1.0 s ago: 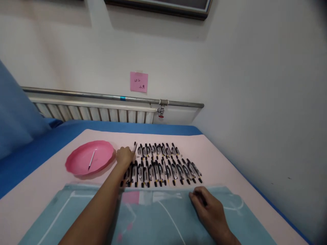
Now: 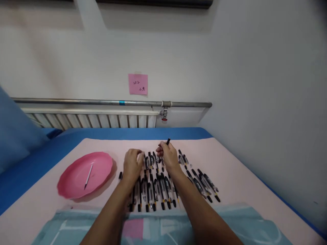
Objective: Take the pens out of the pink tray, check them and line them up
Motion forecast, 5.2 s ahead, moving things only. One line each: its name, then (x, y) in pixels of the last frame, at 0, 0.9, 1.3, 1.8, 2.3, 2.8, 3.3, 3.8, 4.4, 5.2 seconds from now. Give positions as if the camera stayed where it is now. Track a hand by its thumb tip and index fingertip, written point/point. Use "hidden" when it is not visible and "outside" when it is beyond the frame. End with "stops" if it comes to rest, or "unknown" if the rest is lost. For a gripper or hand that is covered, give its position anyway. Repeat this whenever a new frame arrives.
clear pen with black grip: (166, 146) (146, 161) (146, 161) (147, 161) (147, 160) (148, 159) stops
left hand: (142, 154)/(142, 154) (136, 146)/(136, 144) (132, 145)/(131, 143) (133, 144)/(132, 144) (133, 144)/(132, 143) (134, 143)/(133, 143) (137, 144)/(136, 143) (142, 147)/(141, 148) stops
right hand: (162, 142)/(159, 145) (141, 161)/(142, 165) (142, 161)/(143, 165) (143, 161)/(144, 165) (143, 160)/(145, 164) (145, 159)/(147, 163) (145, 157)/(147, 162) (145, 157)/(145, 160) (147, 157)/(146, 159) (146, 157)/(145, 162)

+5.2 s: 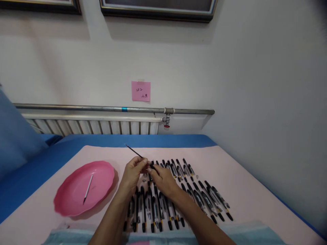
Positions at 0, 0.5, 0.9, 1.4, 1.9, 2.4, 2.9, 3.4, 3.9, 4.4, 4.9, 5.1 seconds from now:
clear pen with black grip: (154, 168) (154, 169) (159, 165) (161, 164) (151, 168) stops
thin black ink refill: (137, 154) (140, 153) (150, 148) hidden hidden hidden hidden hidden hidden hidden hidden hidden
left hand: (148, 159)/(147, 161) (151, 162)/(151, 161) (145, 171)/(145, 171) (144, 178)/(146, 180) (144, 159)/(144, 157) (147, 158)/(146, 156) (149, 161)/(148, 161) (151, 162)/(150, 163) (150, 160)/(150, 162) (151, 161)/(151, 163) (152, 162)/(151, 164) (152, 164)/(151, 164)
right hand: (150, 168)/(149, 173) (151, 169)/(148, 172) (154, 164)/(154, 169) (155, 163)/(154, 168) (149, 169)/(151, 178) (149, 168)/(150, 176) (151, 168)/(151, 174) (151, 169)/(151, 173) (150, 169)/(149, 176) (150, 170)/(147, 174) stops

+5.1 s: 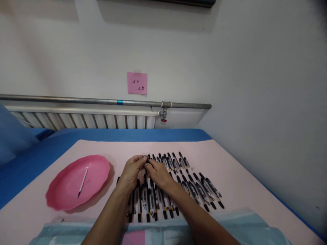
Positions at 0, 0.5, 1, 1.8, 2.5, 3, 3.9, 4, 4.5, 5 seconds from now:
clear pen with black grip: (149, 162) (148, 162) (151, 159) (153, 159) (147, 163) (149, 162) (151, 160) (136, 153) (87, 166) (86, 171)
clear pen cap with black clip: hidden hidden (142, 164) (138, 162) (138, 153) (142, 154) (148, 153) (130, 145) hidden hidden
left hand: (148, 157)/(147, 157) (148, 156)/(148, 156) (139, 154)/(142, 152) (137, 165)/(138, 162) (140, 155)/(140, 153) (146, 157)/(144, 157) (152, 160)/(152, 161) (135, 151)/(135, 151) (85, 169)/(86, 170) unknown
right hand: (147, 163)/(143, 166) (147, 163)/(143, 166) (149, 160)/(148, 167) (149, 159)/(150, 167) (145, 166)/(145, 171) (146, 166)/(146, 164) (147, 166)/(146, 154) (144, 162)/(147, 149) (144, 164)/(143, 158) (152, 158)/(150, 154)

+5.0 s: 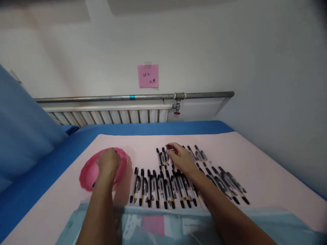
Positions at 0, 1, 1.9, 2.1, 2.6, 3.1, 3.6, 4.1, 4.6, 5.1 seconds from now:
clear pen with black grip: (107, 161) (106, 171) stops
clear pen with black grip: (159, 157) (162, 143) (181, 143) (181, 143) (169, 152) (163, 154) (162, 155) (164, 154) (173, 146) (171, 149)
thin black ink refill: hidden hidden (154, 154) (155, 154) (151, 144) (147, 141) (147, 141) (153, 141) hidden hidden
right hand: (168, 150)/(165, 147) (168, 149)/(166, 147) (174, 144)/(173, 146) (173, 144)/(172, 146) (164, 154)/(165, 157) (160, 160)/(163, 164) (160, 160)/(163, 164) (161, 157)/(162, 161) (168, 149)/(168, 153) (166, 151)/(167, 156)

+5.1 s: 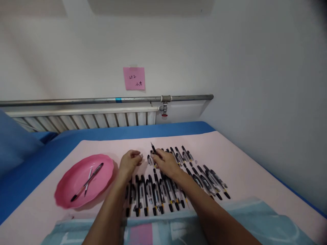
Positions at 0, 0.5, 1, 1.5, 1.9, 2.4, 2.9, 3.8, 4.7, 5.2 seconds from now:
clear pen with black grip: (156, 152) (148, 160) (149, 160) (149, 160) (148, 161) (148, 160) (147, 160) (147, 160) (156, 152) (148, 160)
clear pen cap with black clip: (150, 160) hidden hidden hidden hidden hidden hidden hidden hidden (136, 150)
left hand: (145, 158)/(142, 156) (139, 149)/(138, 147) (143, 152)/(142, 150) (145, 152)/(144, 152) (145, 152)/(145, 153) (145, 152)/(143, 156) (144, 150)/(146, 153) (146, 151)/(145, 155) (150, 162)/(151, 162) (139, 152)/(137, 149)
right hand: (153, 154)/(154, 159) (146, 165)/(149, 169) (146, 164)/(148, 168) (146, 163)/(147, 167) (145, 165)/(147, 169) (146, 164)/(148, 169) (146, 164)/(145, 167) (146, 164)/(144, 167) (155, 155)/(157, 161) (147, 165)/(149, 169)

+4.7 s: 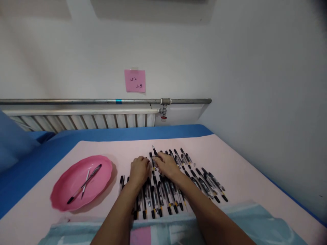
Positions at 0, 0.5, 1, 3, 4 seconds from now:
clear pen with black grip: (156, 154) (148, 163) (147, 164) (99, 171) (88, 185)
left hand: (150, 164)/(150, 164) (139, 154)/(137, 151) (138, 154)/(136, 151) (98, 171)/(96, 177) (153, 165)/(149, 165)
right hand: (154, 157)/(157, 163) (147, 167)/(149, 171) (146, 169)/(148, 173) (148, 162)/(147, 160) (161, 158)/(158, 158)

